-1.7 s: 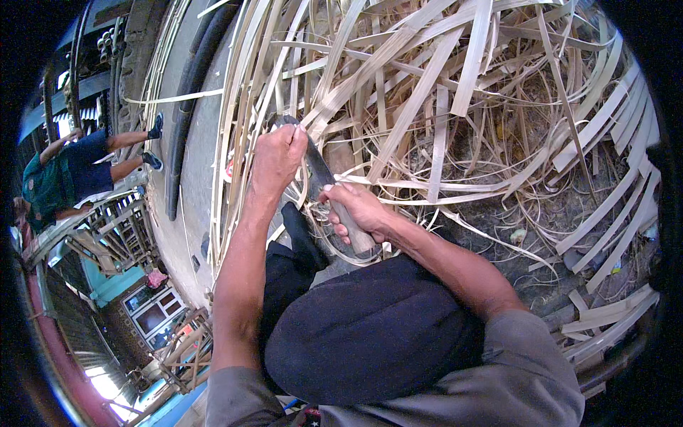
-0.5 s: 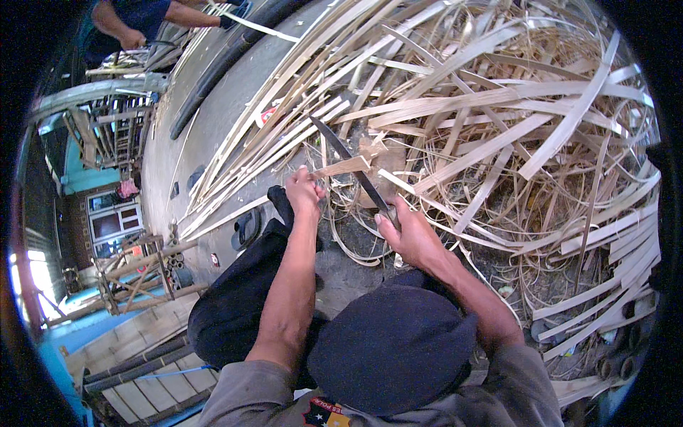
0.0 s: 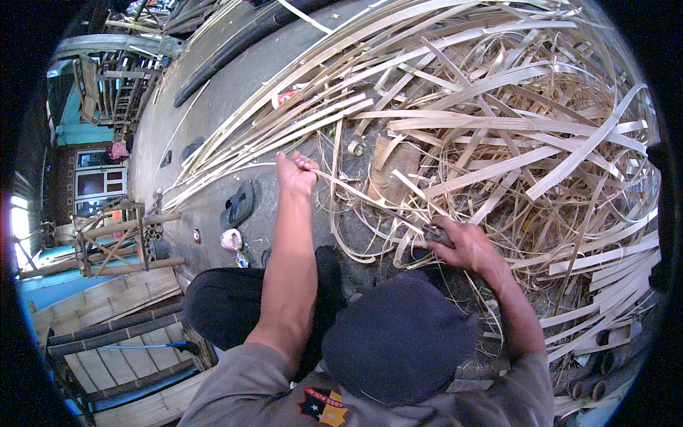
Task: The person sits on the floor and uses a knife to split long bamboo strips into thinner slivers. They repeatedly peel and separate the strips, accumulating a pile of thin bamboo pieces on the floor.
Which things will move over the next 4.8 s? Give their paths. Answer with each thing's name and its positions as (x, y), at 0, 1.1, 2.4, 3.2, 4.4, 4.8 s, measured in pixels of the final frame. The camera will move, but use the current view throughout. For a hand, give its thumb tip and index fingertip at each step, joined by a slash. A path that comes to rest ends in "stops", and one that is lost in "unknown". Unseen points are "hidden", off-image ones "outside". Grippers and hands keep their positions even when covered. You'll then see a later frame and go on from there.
knife with wooden handle: (416, 223) (377, 171) (363, 157) (369, 156) (375, 165) (385, 189)
long bamboo strip: (288, 165) (221, 130) (234, 160) (230, 148) stops
left hand: (281, 151)/(296, 155) (255, 112)/(281, 137) (266, 132)/(301, 155) (274, 123)/(300, 126) (263, 123)/(289, 132) (263, 122)/(291, 125)
right hand: (432, 244)/(438, 221) (377, 203)/(390, 210) (367, 195)/(386, 194) (374, 192)/(389, 190) (378, 209)/(391, 209) (382, 209)/(396, 211)

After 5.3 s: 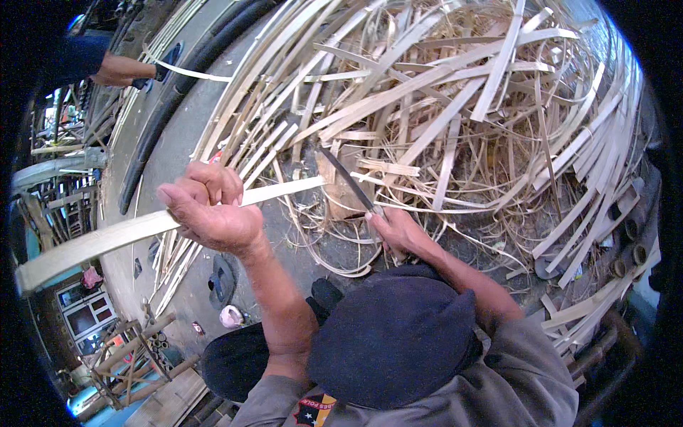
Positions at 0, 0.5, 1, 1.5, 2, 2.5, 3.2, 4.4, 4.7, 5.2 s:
knife with wooden handle: (357, 191) (338, 165) (415, 139) (370, 139) (377, 125) (401, 87) (149, 36) hidden hidden hidden
long bamboo strip: (149, 225) (145, 165) (337, 49) (396, 41) (389, 9) outside outside hidden hidden hidden
left hand: (158, 189)/(208, 203) (160, 148)/(243, 186) (355, 138)/(357, 150) (382, 151)/(390, 164) (385, 146)/(396, 164) (355, 135)/(366, 156) (159, 210)/(122, 155) unknown
right hand: (367, 217)/(378, 230) (339, 212)/(345, 214) (408, 157)/(397, 149) (414, 158)/(424, 146) (420, 124)/(427, 115) (415, 129)/(426, 93) (201, 20)/(207, 6) unknown

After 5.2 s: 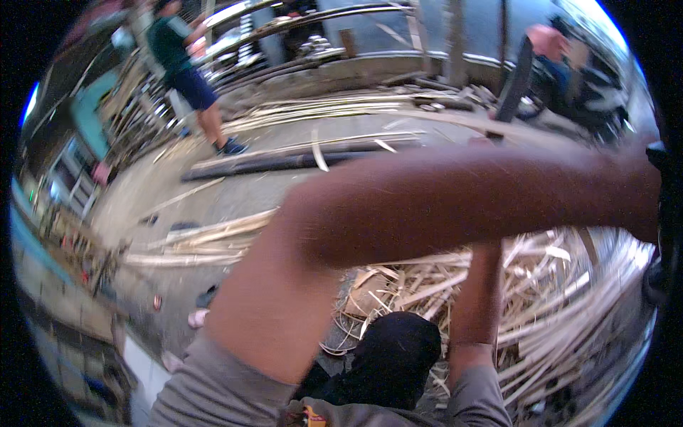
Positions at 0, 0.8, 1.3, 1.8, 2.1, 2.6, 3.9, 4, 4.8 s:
knife with wooden handle: (509, 101) (480, 200) (465, 235) (436, 263) (417, 252) (397, 272) (429, 266) (502, 290) (376, 279)
long bamboo strip: (470, 123) (547, 185) (396, 255) (443, 265) (487, 252) (466, 197) (452, 186) (454, 190) (422, 199)
left hand: (578, 43)/(523, 2) (500, 175)/(488, 165) (367, 263)/(359, 259) (417, 265)/(409, 245) (478, 261)/(471, 251) (474, 198)/(457, 213) (461, 185)/(443, 202) (466, 188)/(447, 202) (430, 204)/(413, 221)
right hand: (514, 158)/(506, 134) (616, 257)/(614, 236) (462, 252)/(455, 243) (425, 270)/(420, 268) (404, 274)/(400, 276) (396, 275)/(391, 273) (426, 282)/(414, 294) (454, 283)/(436, 287) (380, 253)/(374, 241)

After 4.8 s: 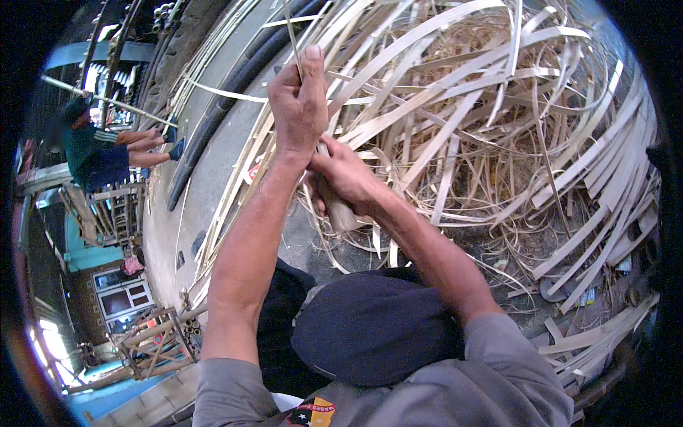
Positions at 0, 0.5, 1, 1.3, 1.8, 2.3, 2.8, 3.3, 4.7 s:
knife with wooden handle: (333, 197) (338, 148) (278, 153) (386, 130) (425, 95) (313, 180) (324, 164) (324, 170) (324, 195)
long bamboo strip: (297, 59) (233, 146) (279, 9) (369, 69) (243, 67) (296, 96) (298, 119) (299, 112) (299, 140)
left hand: (312, 55)/(315, 93) (176, 55)/(209, 93) outside/(275, 34) outside/(346, 3) (136, 20)/(176, 32) outside outside/(279, 27) outside/(275, 36) outside/(279, 46)
right hand: (309, 166)/(299, 149) (328, 162)/(319, 149) (241, 138)/(247, 151) (349, 89)/(350, 104) (419, 100)/(403, 96) (312, 204)/(309, 196) (328, 187)/(329, 191) (331, 190)/(329, 206) (329, 205)/(335, 225)

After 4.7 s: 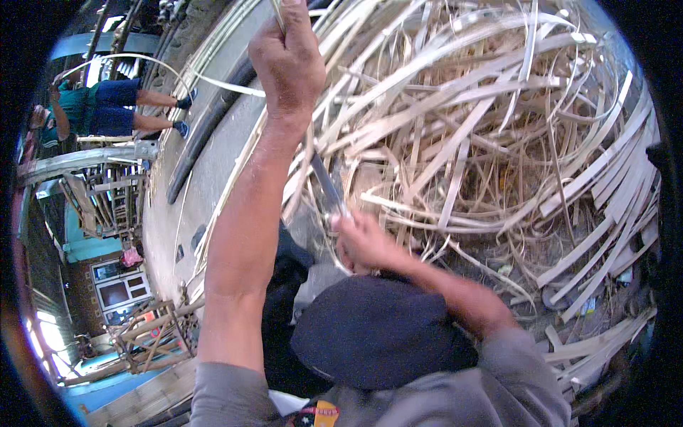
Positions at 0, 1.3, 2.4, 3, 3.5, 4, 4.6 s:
knife with wooden handle: (331, 195) (322, 210) (315, 158) (308, 180) (377, 115) (314, 182) (296, 174)
long bamboo strip: (308, 139) (289, 78) (278, 11) (304, 55) (266, 169) (271, 140) (255, 137)
left hand: outside/(290, 37) (303, 77)/(305, 113) outside/(288, 35) outside/(277, 23) outside/(289, 48) outside/(261, 10) outside/(205, 32)
right hand: (336, 206)/(340, 226) (296, 174)/(298, 179) (288, 126)/(294, 143) (277, 134)/(282, 147) (372, 106)/(355, 108) (315, 206)/(316, 201) (306, 201)/(315, 216)

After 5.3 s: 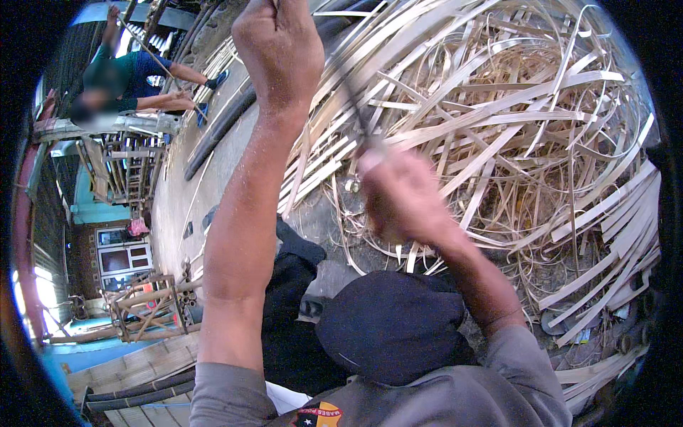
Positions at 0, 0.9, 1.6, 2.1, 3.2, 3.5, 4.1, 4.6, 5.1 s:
knife with wooden handle: (364, 128) (343, 177) (316, 137) (300, 132) (364, 104) (355, 143) (352, 143) (343, 170) (337, 173)
long bamboo strip: (306, 133) (320, 63) (302, 147) (268, 119) (316, 98) (324, 120) (331, 136) (320, 142) (306, 141)
left hand: outside/(291, 20) (339, 63)/(336, 97) (285, 15)/(294, 61) outside/(219, 0) outside/(250, 25) outside/(311, 14) (272, 36)/(302, 71) (258, 47)/(292, 81) (245, 51)/(269, 92)
right hand: (374, 162)/(375, 188) (342, 195)/(355, 189) (312, 149)/(317, 152) (305, 150)/(309, 154) (372, 129)/(373, 135) (363, 166)/(374, 155) (360, 148)/(374, 164) (345, 186)/(358, 196) (337, 177)/(349, 194)

